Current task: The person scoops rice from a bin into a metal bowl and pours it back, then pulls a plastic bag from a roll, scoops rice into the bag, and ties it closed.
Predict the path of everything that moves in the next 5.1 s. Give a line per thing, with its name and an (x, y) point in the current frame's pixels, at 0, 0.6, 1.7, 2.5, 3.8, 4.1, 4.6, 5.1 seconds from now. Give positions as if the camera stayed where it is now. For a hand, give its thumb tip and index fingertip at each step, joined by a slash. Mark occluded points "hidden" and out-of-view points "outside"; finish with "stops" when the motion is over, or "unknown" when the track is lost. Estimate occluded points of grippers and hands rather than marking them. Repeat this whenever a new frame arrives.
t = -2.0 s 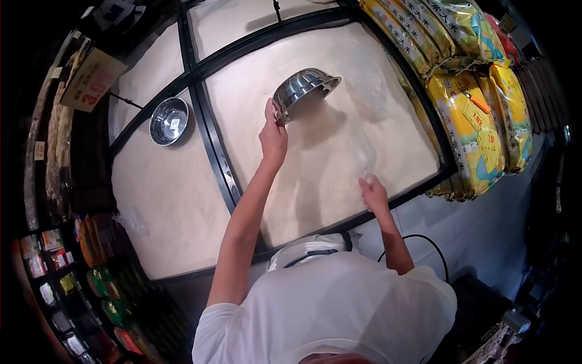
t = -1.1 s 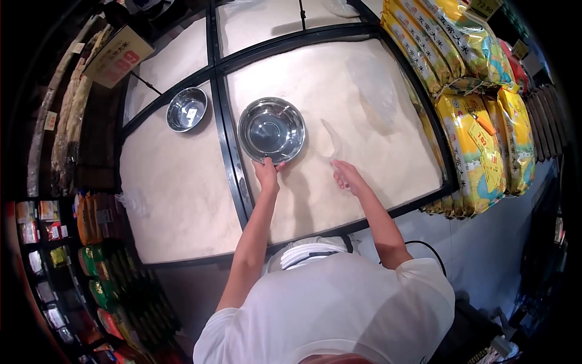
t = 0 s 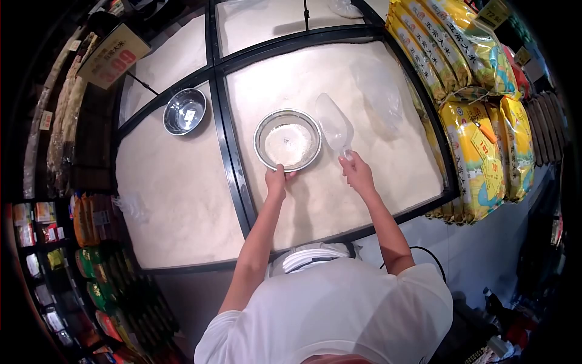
stainless steel bowl: (287, 140) (290, 140) (289, 141) (291, 140) (289, 141) (290, 139) (297, 135) (308, 115)
clear plastic scoop: (336, 127) (341, 117) (315, 126) (362, 125) (313, 123) (306, 134) (341, 117) (370, 119)
left hand: (281, 165)/(282, 160) (284, 165)/(284, 161) (286, 164)/(286, 162) (286, 164)/(285, 161) (285, 164)/(284, 160) (286, 164)/(282, 159) (289, 160)/(289, 154) (290, 145)/(274, 124)
right hand: (341, 159)/(346, 154) (341, 135)/(344, 142) (330, 154)/(334, 157) (361, 147)/(371, 143) (326, 156)/(328, 156) (325, 165)/(330, 152) (345, 155)/(352, 148) (363, 155)/(366, 151)

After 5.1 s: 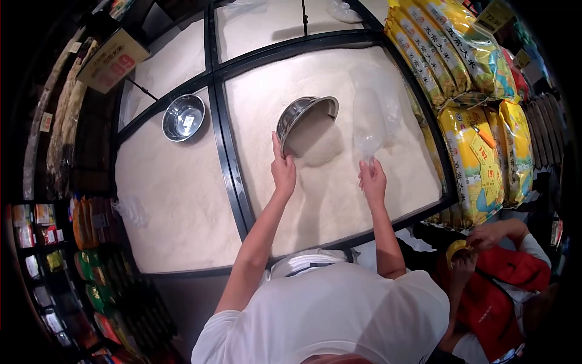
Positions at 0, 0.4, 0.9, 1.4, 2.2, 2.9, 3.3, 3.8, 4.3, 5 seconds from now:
stainless steel bowl: (306, 123) (307, 122) (279, 115) (269, 87) stops
stainless steel bowl with white sticker: (183, 118) (183, 118) (183, 118) (183, 118) (180, 121) (157, 163) (152, 238) (149, 242) (149, 233) (153, 230)
clear plastic scoop: (368, 126) (364, 129) (353, 138) (330, 156) (301, 179) (214, 224) (209, 245) (183, 233) (157, 229) (174, 216)
left hand: (287, 154)/(271, 132) (280, 152)/(265, 128) (273, 141)/(274, 136) (264, 103)/(265, 101) (184, 132)/(199, 134) (155, 187)/(160, 184) (153, 257)/(156, 255) (150, 257)/(153, 256) (150, 244)/(154, 244) (155, 243)/(159, 243)
right hand: (361, 163)/(364, 159) (358, 164)/(361, 160) (348, 172)/(350, 169) (336, 190)/(344, 179) (305, 217)/(314, 206) (225, 258)/(232, 246) (220, 259)/(225, 253) (193, 243)/(198, 246) (169, 251)/(172, 243) (183, 243)/(190, 227)

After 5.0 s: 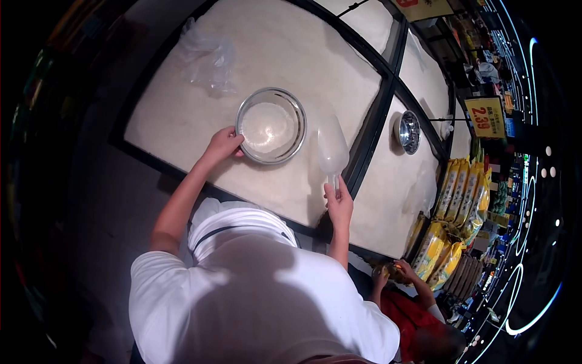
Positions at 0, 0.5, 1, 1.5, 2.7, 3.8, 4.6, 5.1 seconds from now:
stainless steel bowl with white sticker: (271, 126) (270, 129) (270, 129) (269, 129) (271, 129) (271, 129) (284, 139) (287, 136)
clear plastic scoop: (331, 150) (311, 151) (329, 143) (304, 136) (324, 149) (336, 160) (321, 156) (320, 158)
left hand: (242, 136)/(242, 140) (241, 140)/(243, 142) (241, 140)/(242, 142) (241, 140)/(242, 142) (241, 140)/(242, 143) (242, 140)/(243, 143) (256, 142)/(254, 149) (260, 144)/(262, 144)
right hand: (326, 185)/(337, 175) (308, 172)/(305, 174) (326, 180)/(323, 174) (303, 176)/(316, 162) (320, 176)/(316, 174) (343, 192)/(352, 178) (324, 172)/(326, 162) (323, 173)/(326, 164)

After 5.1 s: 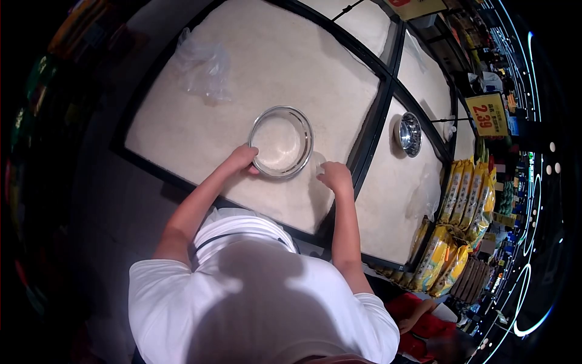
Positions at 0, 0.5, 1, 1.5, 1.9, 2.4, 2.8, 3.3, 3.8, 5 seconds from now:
stainless steel bowl with white sticker: (280, 142) (307, 91) (317, 74) (266, 97) (253, 113) (237, 118) (225, 125) (221, 130) (231, 134) (229, 132)
clear plastic scoop: (316, 163) (317, 163) (317, 163) (317, 163) (319, 170) (330, 186) (289, 178) (293, 161) (270, 142) (278, 182)
left hand: (255, 150)/(258, 151) (278, 107)/(272, 99) (276, 92)/(275, 68) (241, 116)/(243, 114) (230, 133)/(234, 130) (214, 140)/(218, 137) (204, 146)/(207, 144) (201, 155)/(205, 152) (213, 159)/(216, 156) (211, 158)/(213, 155)

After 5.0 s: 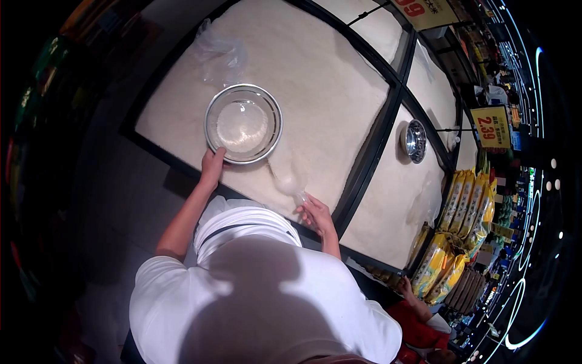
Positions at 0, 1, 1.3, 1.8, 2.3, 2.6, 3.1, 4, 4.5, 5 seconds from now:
stainless steel bowl with white sticker: (243, 124) (242, 124) (245, 125) (248, 127) (254, 120) (276, 82) (309, 39) (304, 47) (305, 54) (305, 55)
clear plastic scoop: (287, 177) (284, 135) (324, 142) (325, 171) stops
left hand: (223, 148)/(225, 146) (223, 147)/(225, 145) (224, 149)/(225, 144) (226, 150)/(228, 150) (229, 139)/(231, 137) (245, 101)/(242, 94) (263, 54)/(262, 33) (275, 58)/(278, 63) (289, 63)/(289, 73) (281, 95)/(279, 86)
right hand: (304, 203)/(303, 194) (291, 175)/(300, 155) (327, 186)/(338, 171) (328, 199)/(335, 187) (323, 196)/(331, 182) (323, 196)/(331, 183) (322, 197)/(330, 184) (323, 197)/(330, 184) (318, 194)/(327, 182) (317, 194)/(326, 181)

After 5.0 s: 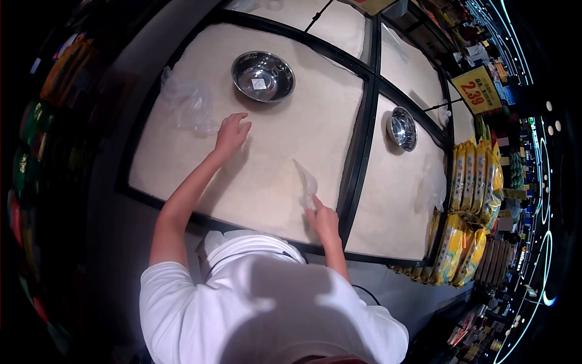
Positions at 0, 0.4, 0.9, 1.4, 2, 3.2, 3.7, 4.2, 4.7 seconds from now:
clear plastic scoop: (306, 184) (306, 184) (322, 191) (297, 184) stops
left hand: (248, 124)/(244, 115) (229, 168)/(225, 154) (233, 199)/(226, 179) (235, 202)/(230, 181) unknown
right hand: (307, 210)/(314, 196) (308, 211)/(314, 196) (339, 214)/(341, 200) (302, 201)/(307, 195) (296, 201)/(304, 196) (295, 200)/(304, 195) unknown

